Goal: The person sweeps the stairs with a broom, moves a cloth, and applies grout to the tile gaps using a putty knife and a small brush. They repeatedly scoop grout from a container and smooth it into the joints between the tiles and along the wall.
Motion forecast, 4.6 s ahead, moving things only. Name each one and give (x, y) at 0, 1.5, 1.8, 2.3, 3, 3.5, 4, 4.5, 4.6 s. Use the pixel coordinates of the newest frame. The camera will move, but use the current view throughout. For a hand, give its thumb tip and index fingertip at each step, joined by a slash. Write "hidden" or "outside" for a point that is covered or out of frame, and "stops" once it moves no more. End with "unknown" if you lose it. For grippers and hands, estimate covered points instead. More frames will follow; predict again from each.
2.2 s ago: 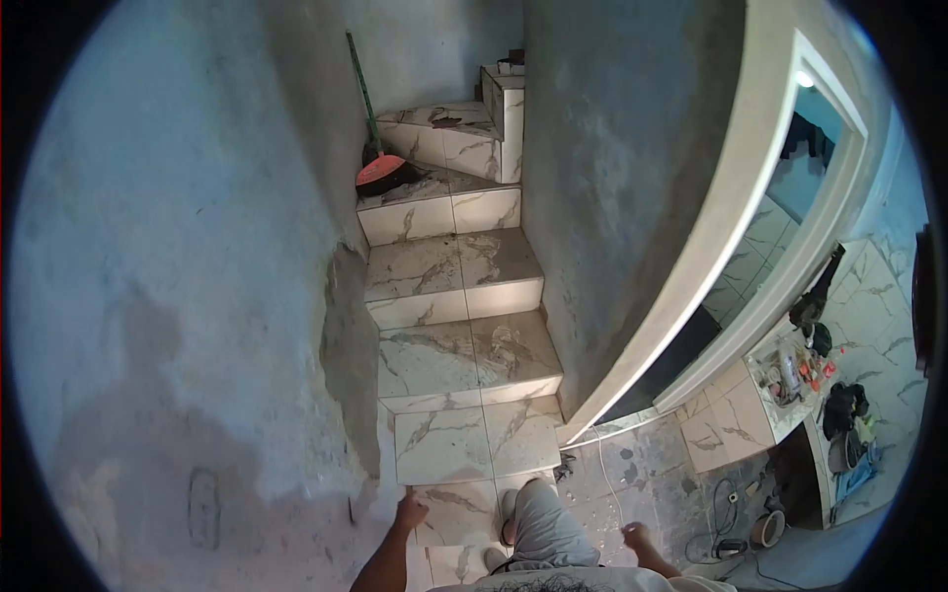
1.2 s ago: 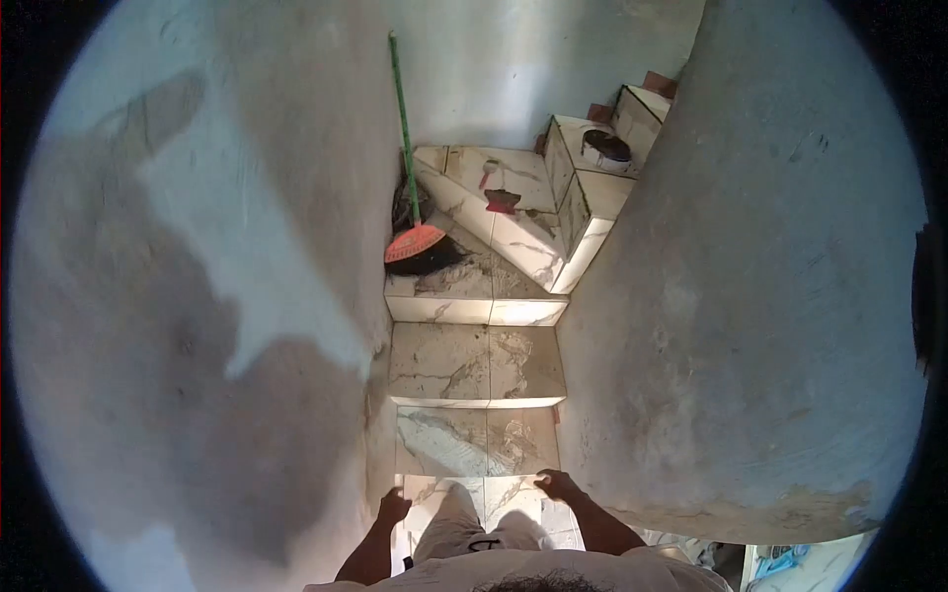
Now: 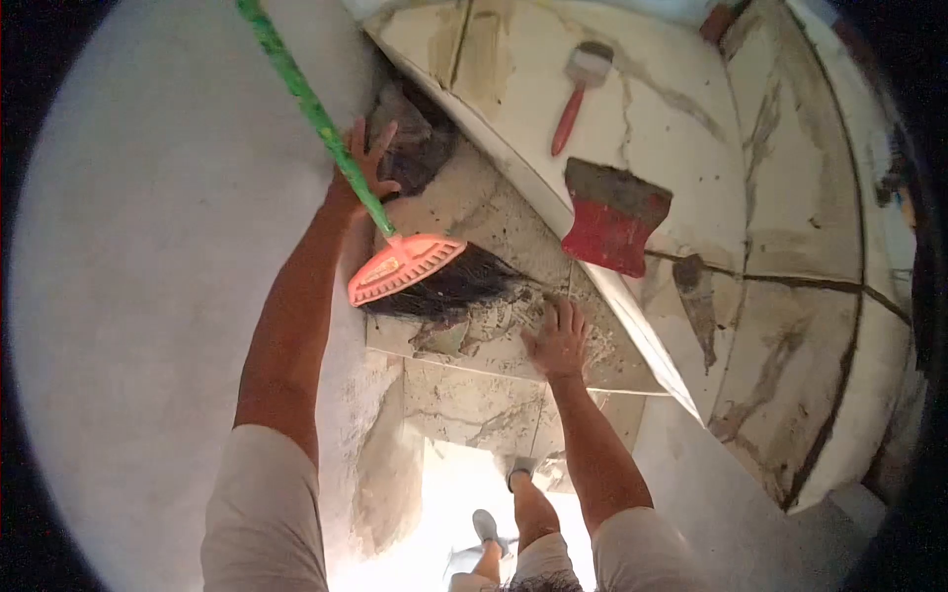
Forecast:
broom with green handle and orange head: (353, 175) (338, 273) outside hidden outside outside outside outside outside
dark gray cloth: (410, 141) (405, 484) (393, 487) (426, 386) stops
left hand: (377, 153)/(387, 120) (346, 585)/(343, 580) (331, 527)/(331, 525) outside/(264, 570) (370, 369)/(386, 359) (464, 361)/(483, 358) outside (483, 410)/(498, 386) (529, 476)/(533, 460)
right hand: (524, 327)/(546, 304) (298, 237)/(322, 228) outside unknown

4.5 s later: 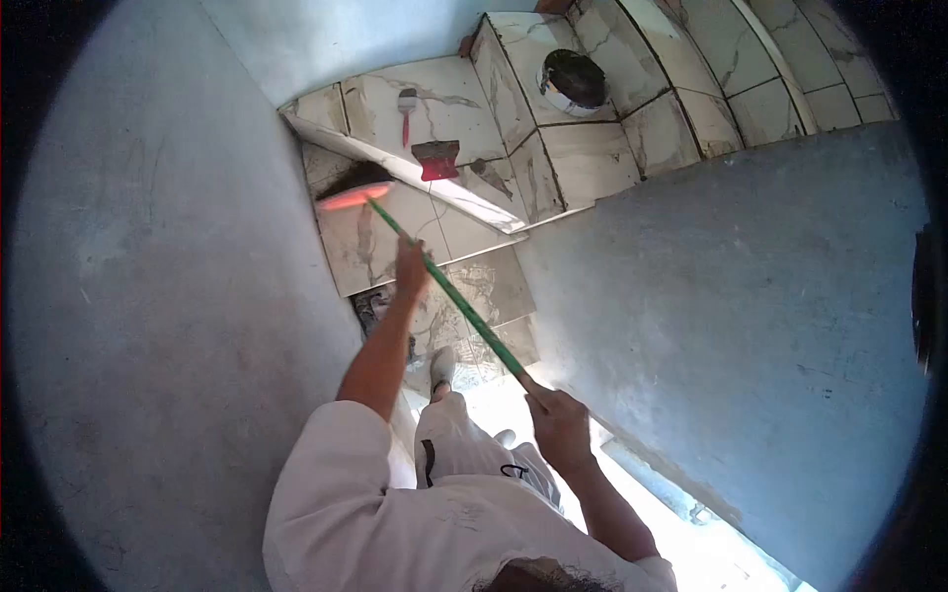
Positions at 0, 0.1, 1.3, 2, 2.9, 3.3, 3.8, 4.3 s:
broom with green handle and orange head: (434, 272) (461, 285) (584, 377) (570, 368) (473, 343) (505, 371) (498, 392) (469, 389)
left hand: (422, 241)/(423, 235) (456, 263)/(454, 259) (576, 359)/(574, 345) (572, 364)/(573, 351) (501, 339)/(493, 326) (543, 361)/(540, 359) (526, 370)/(523, 367) (505, 351)/(500, 350)
right hand: (533, 401)/(534, 394) (560, 420)/(559, 403) (650, 524)/(652, 510) (651, 498)/(650, 484) (584, 456)/(569, 435) (648, 501)/(635, 480) (621, 502)/(608, 491) (625, 488)/(605, 476)

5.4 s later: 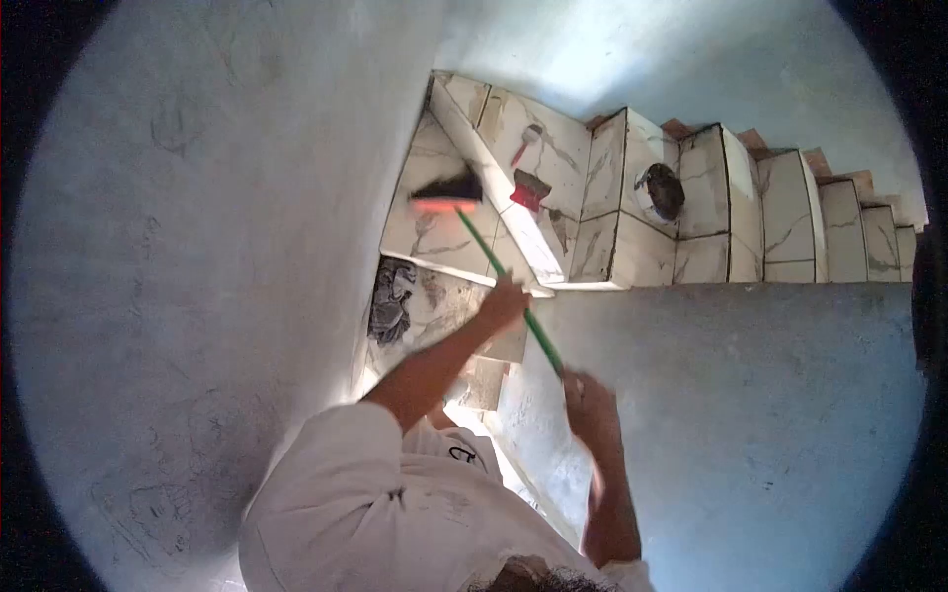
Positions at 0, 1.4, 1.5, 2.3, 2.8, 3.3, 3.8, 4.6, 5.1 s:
broom with green handle and orange head: (502, 275) (488, 239) (473, 224) (540, 322) (594, 392) (614, 409) (572, 380) (503, 373) (460, 273)
left hand: (520, 299)/(519, 293) (504, 275)/(497, 265) (489, 262)/(482, 246) (545, 321)/(540, 320) (582, 391)/(585, 384) (610, 401)/(601, 398) (576, 381)/(562, 379) (526, 353)/(511, 358) (480, 259)/(466, 258)
right hand: (570, 376)/(570, 370) (519, 349)/(518, 314) (505, 340)/(505, 308) (565, 429)/(563, 416) (621, 522)/(620, 516) (627, 510)/(627, 503) (611, 483)/(612, 474) (569, 503)/(562, 495) (479, 380)/(481, 367)

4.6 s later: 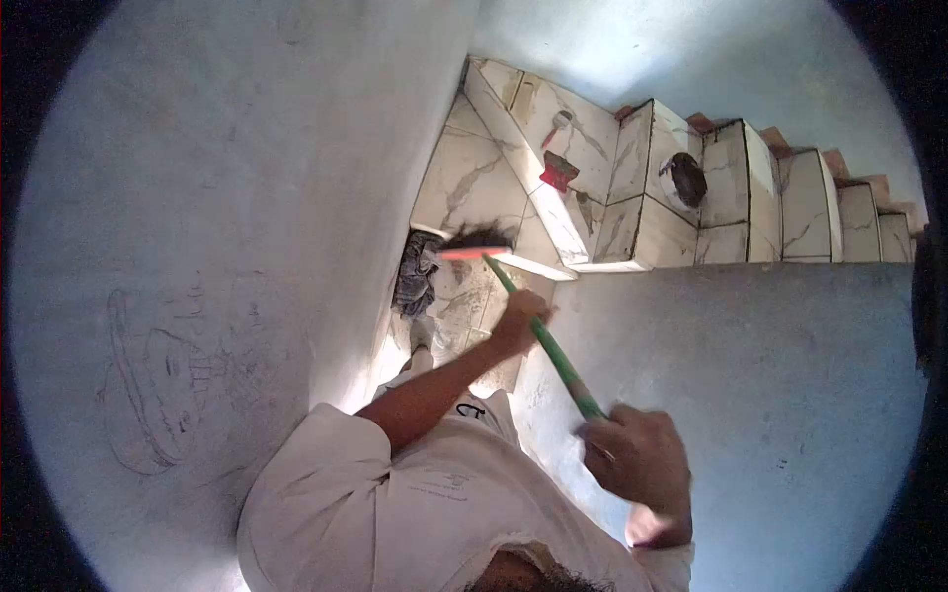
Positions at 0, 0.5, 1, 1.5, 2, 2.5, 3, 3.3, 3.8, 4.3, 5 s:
broom with green handle and orange head: (530, 320) (492, 230) (585, 338) (611, 411) (602, 403) (617, 377) (601, 318) (635, 293) stops
left hand: (552, 312)/(537, 316) (511, 224)/(497, 222) (603, 338)/(589, 337) (615, 411)/(604, 405) (599, 404)/(598, 405) (618, 392)/(619, 377) (425, 328)/(409, 305) (413, 328)/(399, 310) (397, 319)/(383, 310) (425, 274)/(412, 264) (437, 256)/(423, 248)
right hand: (593, 443)/(587, 433) (508, 320)/(511, 308) (638, 477)/(643, 465) (663, 505)/(664, 502) (649, 483)/(648, 481) (673, 415)/(689, 401) (686, 313)/(691, 317) (612, 317)/(626, 325) (624, 256)/(640, 258) (615, 220)/(627, 216) (577, 204)/(588, 202)

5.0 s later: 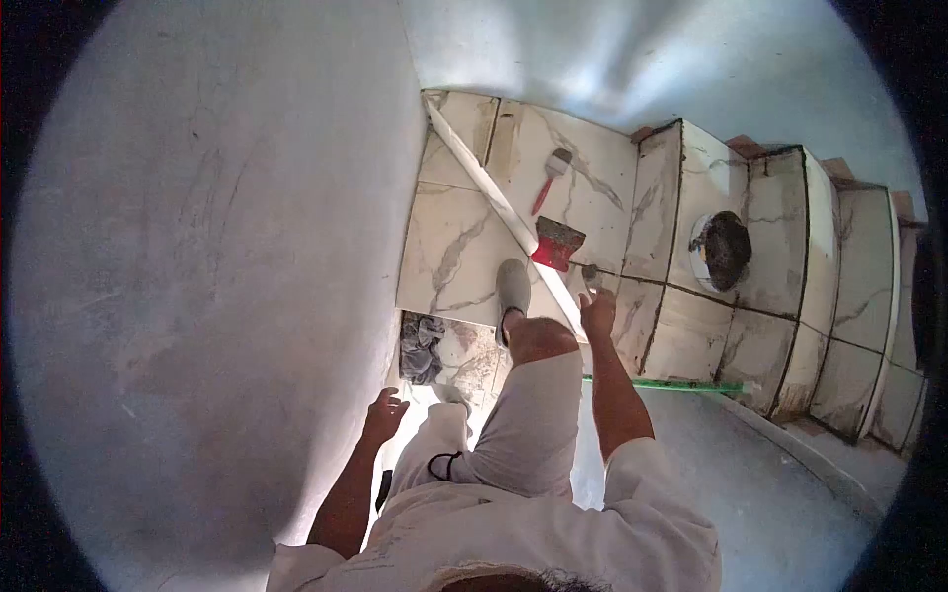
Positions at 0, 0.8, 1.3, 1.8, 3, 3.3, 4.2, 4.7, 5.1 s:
small paintbrush with red handle: (551, 178) (551, 178) (553, 173) (442, 163) (437, 147) (427, 155) (433, 135) stops
left hand: (408, 400)/(395, 387) (425, 399)/(417, 389) (411, 390)/(404, 378) (406, 370)/(397, 359) (401, 363)/(392, 359) stops
right hand: (579, 292)/(594, 284) (578, 310)/(592, 301) (541, 190)/(557, 186) (447, 180)/(448, 168) (434, 157)/(435, 156) (433, 151)/(436, 152) (434, 145)/(437, 145) (433, 141)/(435, 142) (429, 146)/(431, 149)

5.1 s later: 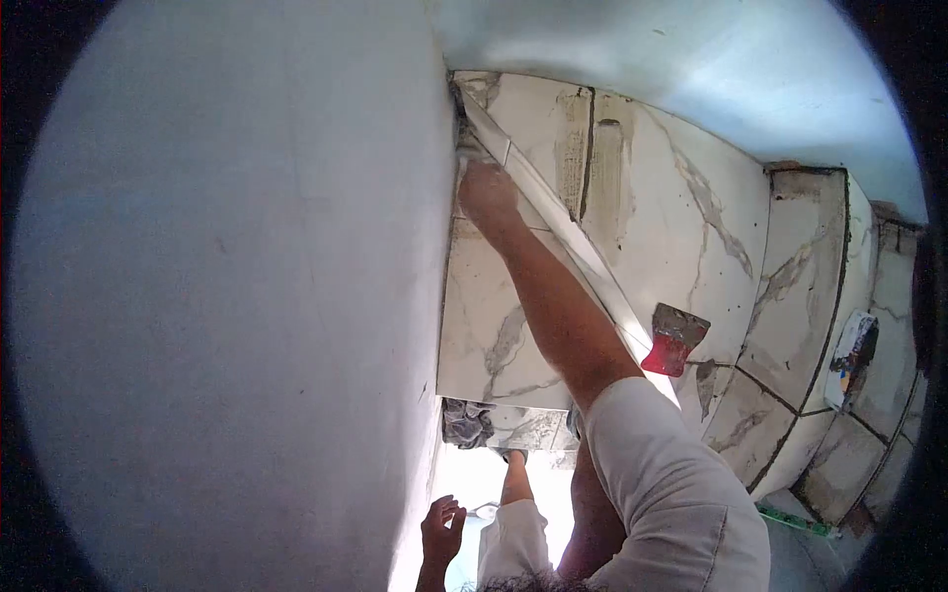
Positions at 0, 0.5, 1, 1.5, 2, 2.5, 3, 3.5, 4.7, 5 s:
small paintbrush with red handle: (468, 151) (491, 173) (548, 239) (479, 184) (467, 260) (468, 282) (463, 251) (467, 270) (548, 301) (523, 223)
left hand: (465, 505)/(452, 494) (471, 508)/(457, 497) (474, 511)/(463, 499) (472, 513)/(460, 500) (471, 510)/(459, 498) (478, 508)/(466, 494) (481, 526)/(470, 513) (475, 534)/(463, 521) (470, 527)/(459, 515) (478, 528)/(467, 515)
right hand: (469, 174)/(472, 175) (494, 199)/(495, 188) (553, 278)/(557, 259) (488, 205)/(488, 193) (484, 285)/(485, 276) (474, 302)/(479, 294) (471, 270)/(474, 263) (477, 298)/(478, 290) (553, 292)/(556, 286) (537, 245)/(536, 238)

